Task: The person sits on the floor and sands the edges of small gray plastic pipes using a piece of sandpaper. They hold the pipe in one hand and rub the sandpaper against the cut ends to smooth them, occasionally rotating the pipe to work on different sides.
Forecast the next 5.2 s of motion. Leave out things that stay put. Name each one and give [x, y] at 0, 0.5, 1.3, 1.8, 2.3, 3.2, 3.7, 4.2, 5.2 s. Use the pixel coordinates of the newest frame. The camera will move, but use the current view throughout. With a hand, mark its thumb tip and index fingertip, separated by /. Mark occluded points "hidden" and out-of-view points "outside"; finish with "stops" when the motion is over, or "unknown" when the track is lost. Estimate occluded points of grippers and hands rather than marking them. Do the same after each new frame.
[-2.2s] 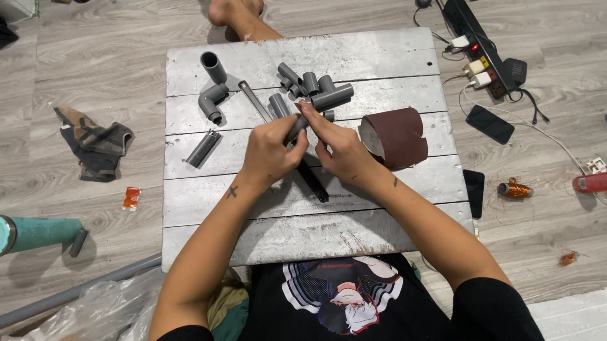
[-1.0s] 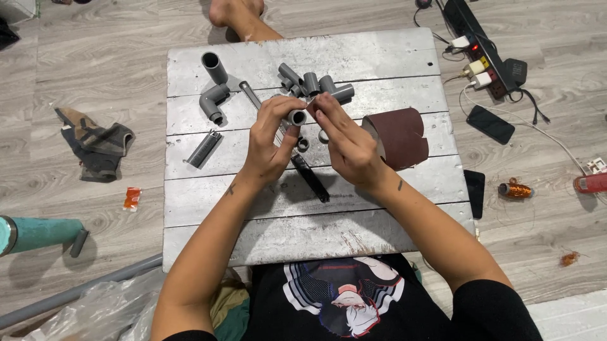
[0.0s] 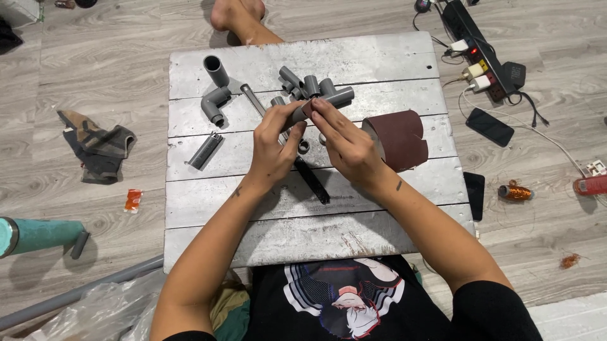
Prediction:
short gray plastic pipe: [296, 117] [302, 123] [311, 125] [297, 116] [295, 119] [297, 121] [301, 122] [298, 120] [309, 129]
small folded piece of brown sandpaper: [309, 109] [312, 102] [318, 92] [312, 102] [307, 105] [307, 105] [312, 104] [308, 105] [315, 105]
left hand: [306, 121]/[308, 104] [313, 126]/[311, 112] [317, 130]/[321, 115] [304, 119]/[309, 104] [305, 119]/[311, 104] [308, 122]/[309, 107] [311, 126]/[312, 113] [308, 123]/[309, 110] [318, 132]/[315, 115]
right hand: [327, 126]/[309, 114] [326, 123]/[314, 99] [343, 109]/[322, 90] [332, 120]/[314, 102] [322, 123]/[307, 108] [320, 126]/[307, 107] [331, 122]/[316, 100] [324, 125]/[310, 101] [326, 117]/[315, 92]

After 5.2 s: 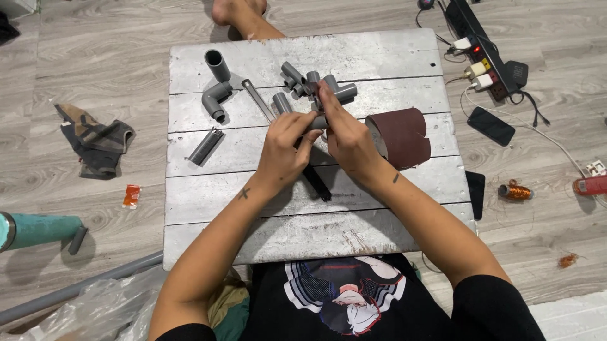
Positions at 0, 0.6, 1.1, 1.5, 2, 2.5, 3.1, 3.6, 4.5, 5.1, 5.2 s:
short gray plastic pipe: [313, 125] [312, 128] [329, 129] [314, 121] [307, 114] [312, 121] [316, 121] [312, 118] [331, 215] [310, 130] [308, 127]
small folded piece of brown sandpaper: [320, 101] [317, 100] [326, 92] [337, 97] [348, 100] [339, 122] [354, 91] [345, 95] [342, 103] [328, 98] [323, 99]
left hand: [322, 129]/[319, 112] [323, 131]/[321, 119] [337, 135]/[333, 119] [320, 123]/[321, 111] [312, 117]/[315, 104] [321, 125]/[319, 109] [323, 125]/[322, 111] [317, 123]/[320, 106] [345, 210]/[350, 211] [320, 134]/[319, 116] [318, 131]/[316, 114]
right hand: [330, 113]/[320, 88] [328, 114]/[317, 87] [337, 112]/[328, 83] [343, 111]/[332, 85] [364, 102]/[353, 99] [351, 131]/[351, 122] [357, 97]/[382, 101] [356, 104]/[348, 75] [351, 107]/[335, 92] [342, 106]/[327, 81] [336, 110]/[320, 86]

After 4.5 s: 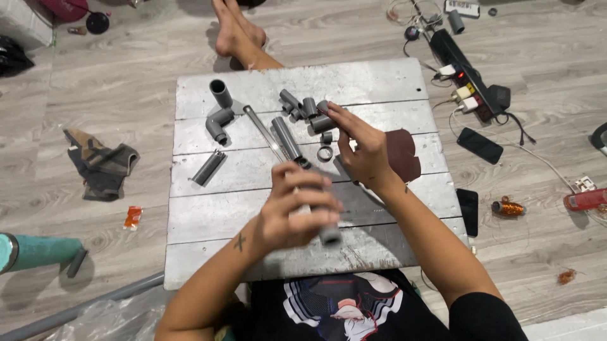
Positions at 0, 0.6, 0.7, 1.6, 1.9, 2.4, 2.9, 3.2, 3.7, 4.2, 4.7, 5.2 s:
short gray plastic pipe: [324, 225] [304, 146] [303, 143] [290, 144] [287, 143] [286, 141] [290, 145] [286, 141] [296, 153] [293, 149] [296, 155] [300, 154]
small folded piece of brown sandpaper: [334, 120] [321, 116] [316, 117] [300, 130] [317, 122] [305, 128] [304, 128] [302, 130] [301, 129] [303, 130] [302, 129] [315, 123]
left hand: [338, 221]/[342, 221] [314, 149]/[313, 133] [312, 146]/[310, 131] [303, 146]/[299, 138] [301, 143]/[297, 134] [297, 137]/[295, 129] [303, 142]/[300, 133] [299, 138]/[297, 129] [309, 154]/[304, 145] [308, 150]/[302, 141] [313, 154]/[308, 145] [316, 153]/[312, 142]
right hand: [342, 124]/[327, 111] [334, 124]/[320, 101] [329, 127]/[313, 106] [317, 151]/[302, 127] [329, 138]/[316, 111] [320, 148]/[307, 126] [316, 151]/[306, 127] [315, 153]/[303, 128] [315, 151]/[302, 125] [321, 152]/[304, 127] [319, 149]/[303, 125] [330, 141]/[316, 114]

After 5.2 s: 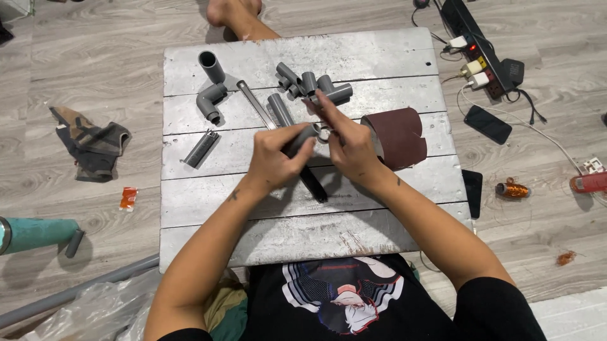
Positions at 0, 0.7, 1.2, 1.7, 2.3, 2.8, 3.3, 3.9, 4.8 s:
short gray plastic pipe: [301, 139] [293, 130] [299, 139] [297, 140] [303, 143] [292, 128] [293, 131] [300, 140] [297, 137]
small folded piece of brown sandpaper: [317, 106] [325, 122] [308, 116] [307, 115] [310, 116] [305, 111] [304, 113] [308, 115] [308, 121]
left hand: [317, 138]/[314, 126] [301, 129]/[298, 102] [311, 138]/[304, 96] [311, 138]/[307, 95] [315, 145]/[313, 99] [302, 128]/[297, 82] [304, 129]/[295, 86] [308, 143]/[304, 103] [304, 139]/[305, 104]
right hand: [332, 125]/[318, 96] [329, 123]/[315, 101] [325, 131]/[310, 111] [324, 134]/[309, 112] [324, 135]/[311, 111] [318, 135]/[306, 107] [320, 137]/[306, 109] stops

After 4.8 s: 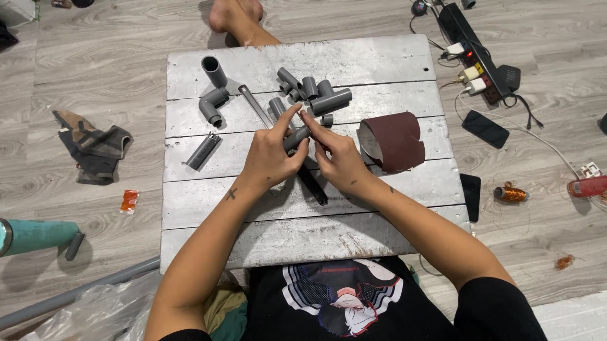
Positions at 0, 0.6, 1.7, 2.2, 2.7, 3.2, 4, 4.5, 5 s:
short gray plastic pipe: [296, 138] [296, 140] [291, 134] [297, 141] [293, 138] [290, 131] [290, 130] [306, 158] [297, 144]
small folded piece of brown sandpaper: [306, 122] [306, 122] [303, 120] [306, 121] [305, 120] [304, 118] [303, 116] [309, 111] [328, 112]
left hand: [302, 141]/[304, 106] [306, 145]/[301, 115] [298, 137]/[298, 115] [307, 145]/[302, 112] [306, 139]/[305, 112] [299, 131]/[297, 113] [299, 134]/[286, 91] [316, 160]/[311, 119] [306, 153]/[313, 135]
right hand: [319, 142]/[303, 110] [318, 143]/[302, 111] [319, 142]/[302, 111] [318, 140]/[303, 108] [321, 140]/[303, 110] [321, 139]/[302, 109] [320, 139]/[302, 108] [320, 157]/[307, 105] [340, 121]/[335, 106]

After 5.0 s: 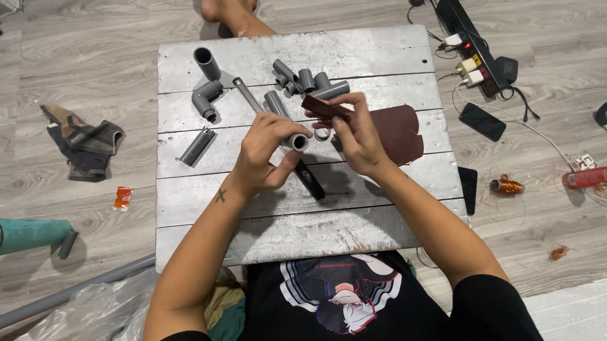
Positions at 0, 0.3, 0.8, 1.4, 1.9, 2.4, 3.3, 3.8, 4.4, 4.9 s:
short gray plastic pipe: [294, 141] [299, 139] [305, 178] [299, 140] [287, 132] [288, 132] [290, 126] [288, 115] [298, 123] [295, 125]
small folded piece of brown sandpaper: [325, 108] [330, 116] [336, 106] [328, 109] [293, 115] [295, 114] [294, 103] [298, 99] [302, 104] [299, 105]
left hand: [303, 150]/[310, 132] [310, 142]/[310, 127] [317, 180]/[318, 162] [304, 142]/[305, 122] [298, 131]/[290, 121] [300, 131]/[289, 120] [295, 129]/[291, 117] [298, 117]/[290, 106] [309, 125]/[303, 115] [305, 128]/[301, 118]
right hand: [337, 117]/[332, 101] [345, 108]/[347, 107] [351, 104]/[350, 100] [336, 121]/[327, 96] [308, 137]/[295, 114] [312, 139]/[297, 111] [310, 128]/[296, 97] [318, 120]/[302, 94] [322, 121]/[303, 96] [317, 124]/[299, 97]

